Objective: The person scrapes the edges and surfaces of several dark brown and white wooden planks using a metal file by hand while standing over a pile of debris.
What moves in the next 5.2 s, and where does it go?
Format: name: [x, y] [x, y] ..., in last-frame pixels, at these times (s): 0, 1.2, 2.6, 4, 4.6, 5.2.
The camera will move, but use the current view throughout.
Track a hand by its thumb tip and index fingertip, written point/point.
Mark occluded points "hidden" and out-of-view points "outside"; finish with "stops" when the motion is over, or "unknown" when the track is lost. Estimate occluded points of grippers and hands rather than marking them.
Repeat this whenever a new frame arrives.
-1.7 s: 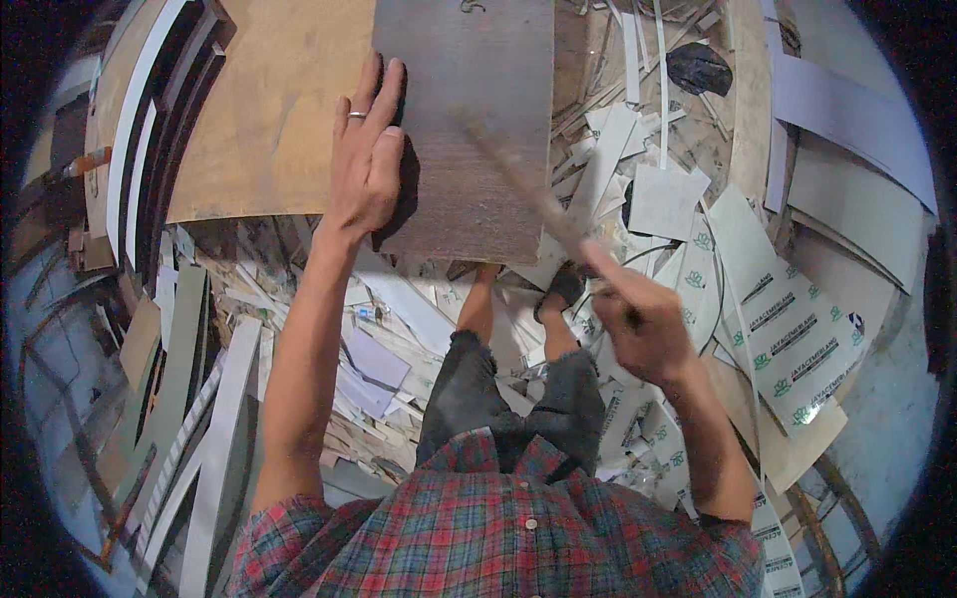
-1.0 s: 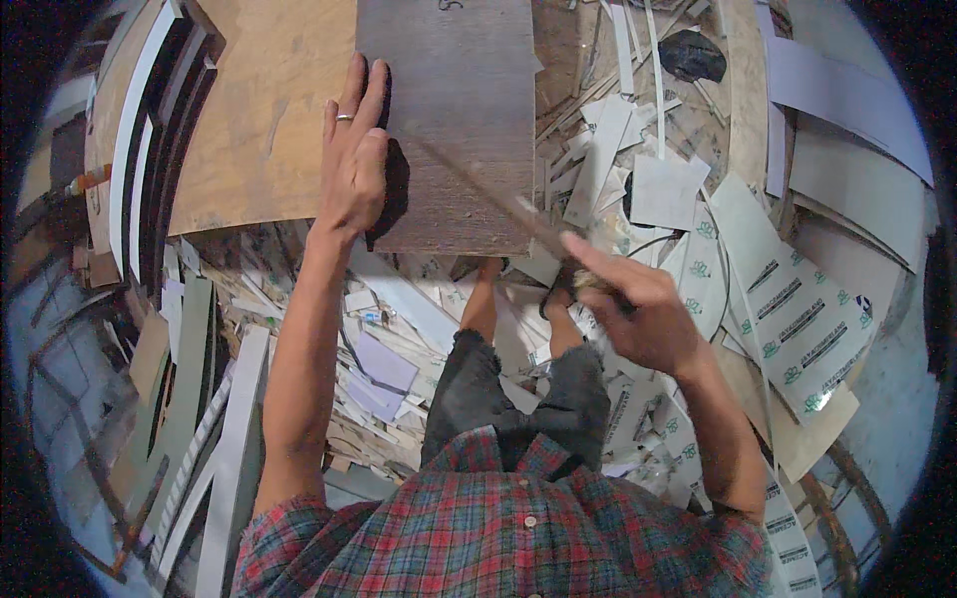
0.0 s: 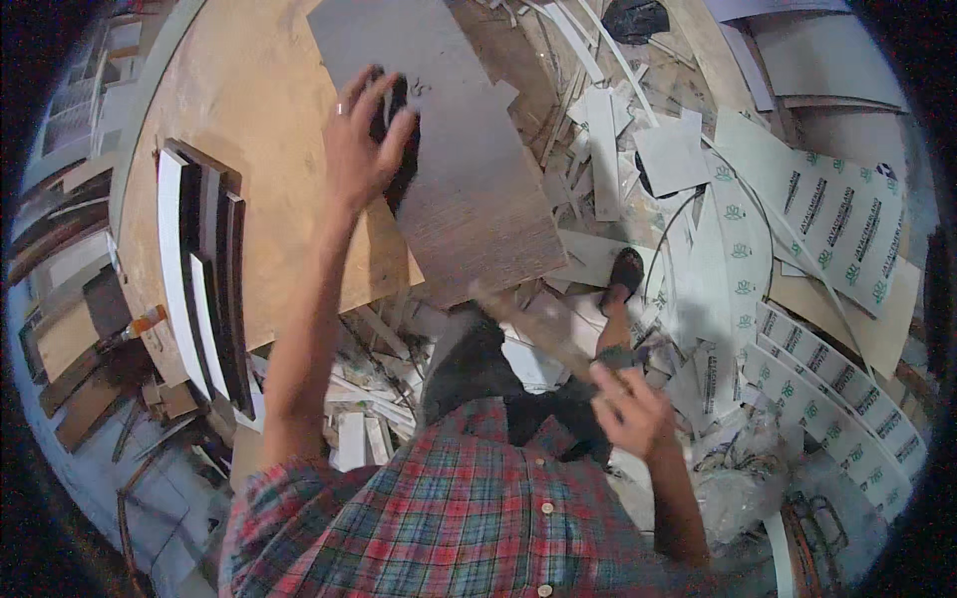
long flat metal file: [565, 353] [519, 246] [556, 243] [567, 245] [544, 317] [528, 291]
plank with one dark brown face and one white film-covered face: [437, 135] [462, 154] [462, 150] [460, 161] [446, 150] [450, 156]
left hand: [409, 111]/[399, 80] [419, 71]/[404, 29] [400, 65]/[399, 22] [403, 69]/[400, 25] [433, 82]/[459, 37] [436, 81]/[479, 28]
right hand: [603, 401]/[599, 367] [579, 309]/[548, 274] [601, 304]/[575, 266] [620, 289]/[589, 261] [532, 363]/[560, 323] [500, 336]/[525, 299]

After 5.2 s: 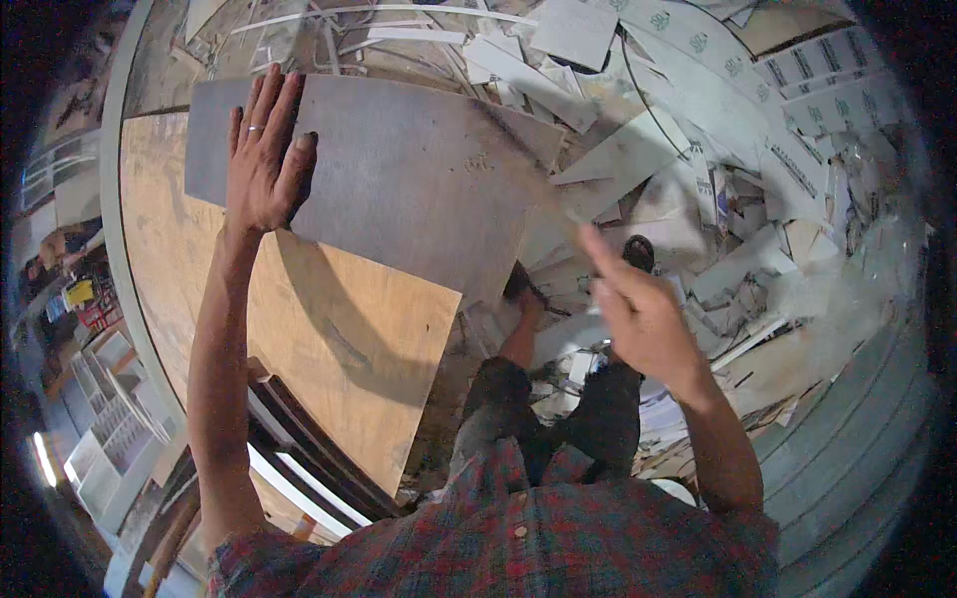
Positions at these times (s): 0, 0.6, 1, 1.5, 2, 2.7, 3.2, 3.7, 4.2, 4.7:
long flat metal file: [565, 214] [580, 200] [509, 252] [559, 249] [454, 286] [484, 267] [511, 262] [489, 279] [620, 168] [780, 182]
right hand: [586, 284]/[570, 224] [599, 279]/[571, 224] [561, 303]/[528, 246] [562, 307]/[541, 253] [516, 340]/[488, 287] [539, 320]/[508, 271] [537, 315]/[510, 262] [545, 325]/[516, 274] [633, 245]/[607, 195] [775, 223]/[775, 177]

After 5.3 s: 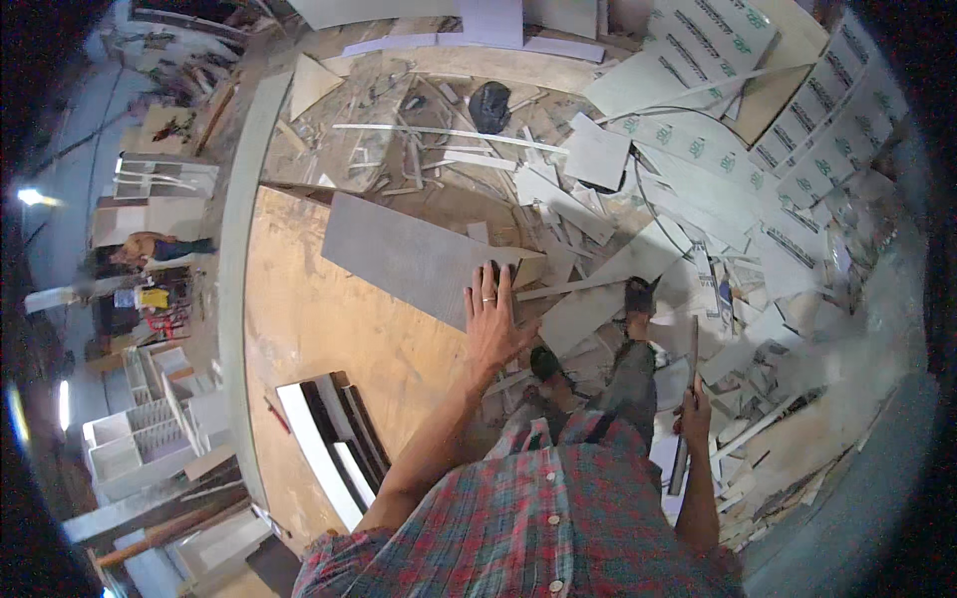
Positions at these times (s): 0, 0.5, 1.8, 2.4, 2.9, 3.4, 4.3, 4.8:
long flat metal file: [691, 396] [729, 291] [585, 136] [535, 208] [543, 295] [539, 287] [518, 292] [480, 268]
plank with one dark brown face and one white film-covered face: [414, 262] [368, 280] [382, 315] [381, 308] [385, 303] [404, 289] [413, 288] [413, 293]
left hand: [527, 315]/[510, 276] [437, 331]/[422, 303] [479, 354]/[501, 342] [500, 323]/[450, 316] [412, 302]/[384, 301] [382, 283]/[359, 279] stops
right hand: [686, 391]/[695, 372] [724, 286]/[724, 263] [584, 148]/[579, 146] [559, 205]/[532, 201] [585, 285]/[549, 286] [584, 280]/[537, 291] [555, 280]/[511, 287] [533, 261]/[483, 268]

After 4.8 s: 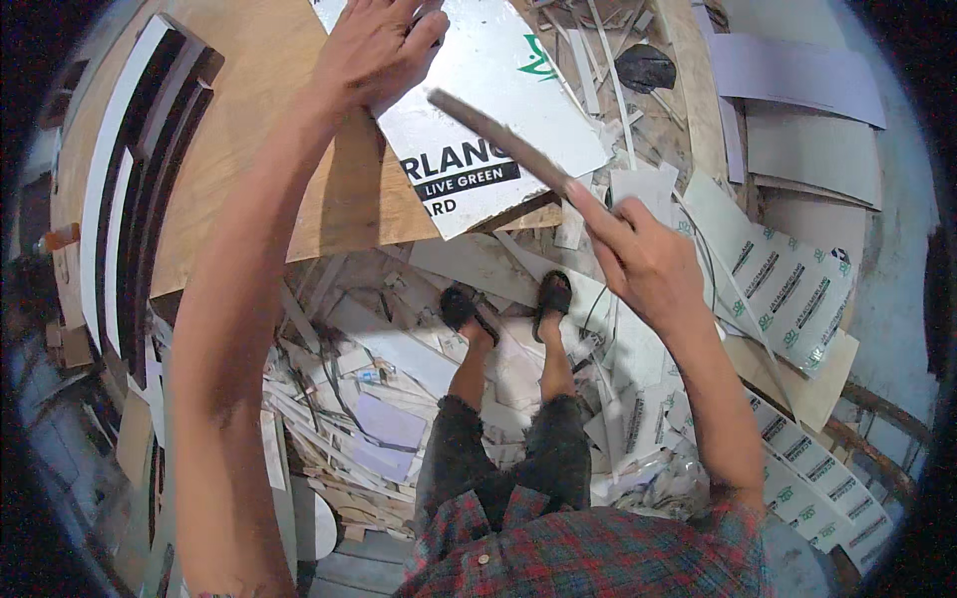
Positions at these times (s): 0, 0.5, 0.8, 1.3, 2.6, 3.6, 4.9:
long flat metal file: [559, 181] [574, 170] [574, 156] [640, 113] [712, 268] [615, 127] [624, 124]
plank with one dark brown face and one white film-covered face: [449, 78] [439, 78] [442, 80] [434, 86] [427, 15] [427, 26] [424, 27]
left hand: [434, 26]/outside [427, 20]/outside [434, 30]/outside [424, 24]/outside [494, 160]/[487, 131] [455, 131]/[462, 141] [536, 63]/[526, 67]
right hand: [601, 259]/[573, 195] [611, 247]/[588, 188] [618, 232]/[594, 170] [658, 200]/[642, 147] [704, 295]/[709, 261] [579, 150]/[614, 128] [598, 147]/[637, 124]

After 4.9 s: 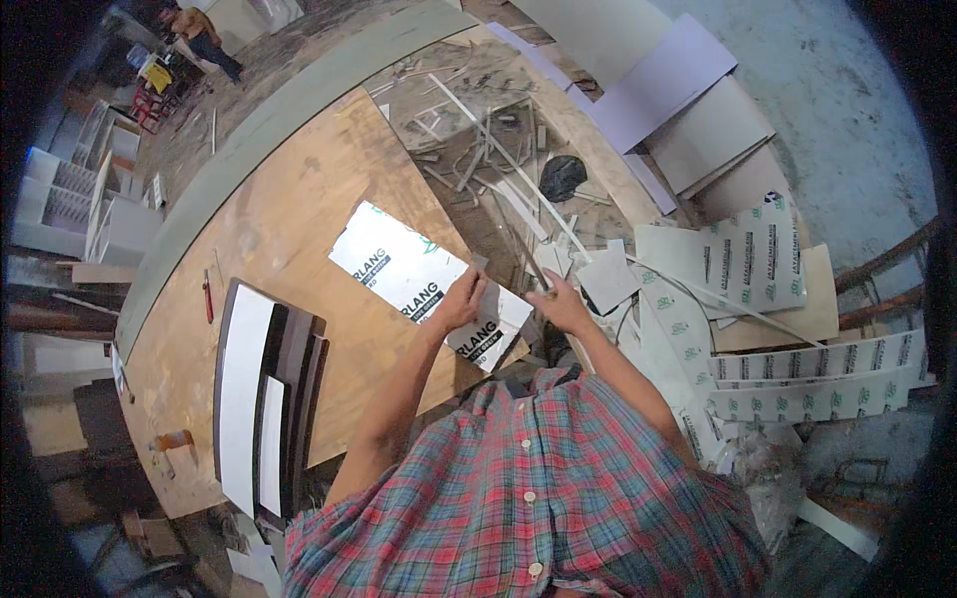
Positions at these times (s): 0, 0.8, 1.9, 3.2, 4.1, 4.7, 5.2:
long flat metal file: [540, 277] [512, 272] [603, 297] [521, 269] [499, 251] [527, 299] [541, 275]
plank with one dark brown face and one white film-covered face: [423, 281] [410, 282] [418, 302] [423, 368] [442, 360] [443, 348] [444, 345]
left hand: [482, 280]/[479, 281] [452, 271]/[446, 283] [465, 335]/[470, 319] [335, 378]/[313, 378] [371, 340]/[341, 333] [377, 333]/[354, 318] [376, 331]/[355, 315]
right hand: [531, 300]/[548, 269] [494, 304]/[521, 264] [591, 291]/[601, 271] [522, 281]/[512, 259] [535, 252]/[502, 248] [573, 297]/[539, 290] [574, 290]/[540, 281]

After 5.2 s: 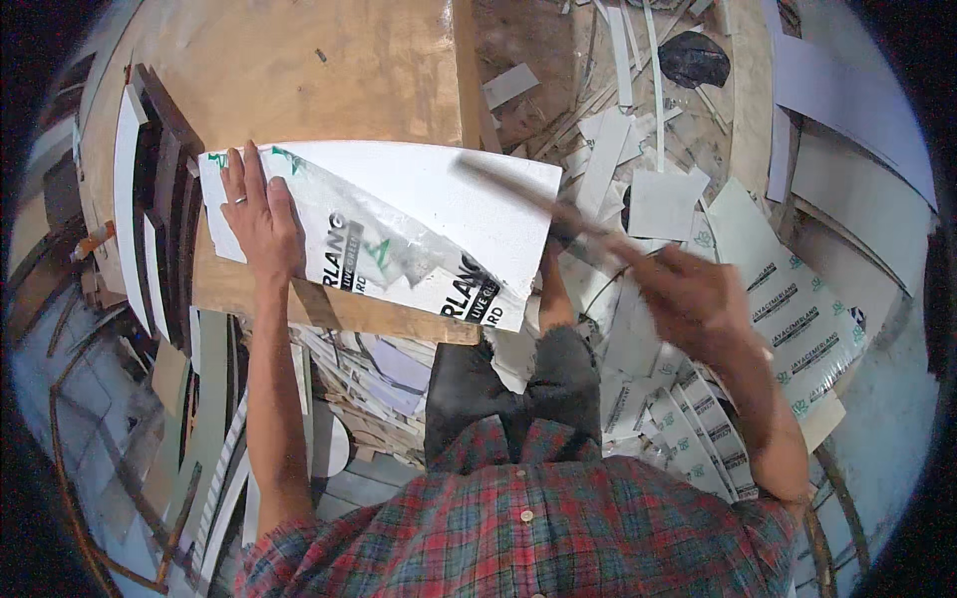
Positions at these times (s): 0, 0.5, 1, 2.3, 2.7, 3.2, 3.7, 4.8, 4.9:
long flat metal file: [598, 235] [522, 282] [588, 271] [540, 291] [507, 293] [606, 286] [573, 292] [520, 285] [556, 284]
plank with one dark brown face and one white film-covered face: [380, 227] [376, 218] [380, 215] [383, 181] [382, 184] [386, 168] stops
left hand: [273, 181]/[252, 143] [275, 176]/[253, 139] [274, 174]/[251, 138] [274, 160]/[250, 124] [277, 161]/[253, 125] [285, 153]/[252, 118] [286, 155]/[261, 124] [276, 153]/[270, 138] [277, 152]/[270, 135]
right hand: [627, 302]/[587, 254] [603, 313]/[555, 278] [610, 331]/[575, 293] [582, 338]/[552, 302] [561, 340]/[531, 301] [616, 338]/[614, 291] [595, 340]/[570, 304] [571, 330]/[538, 295] [582, 328]/[552, 293]

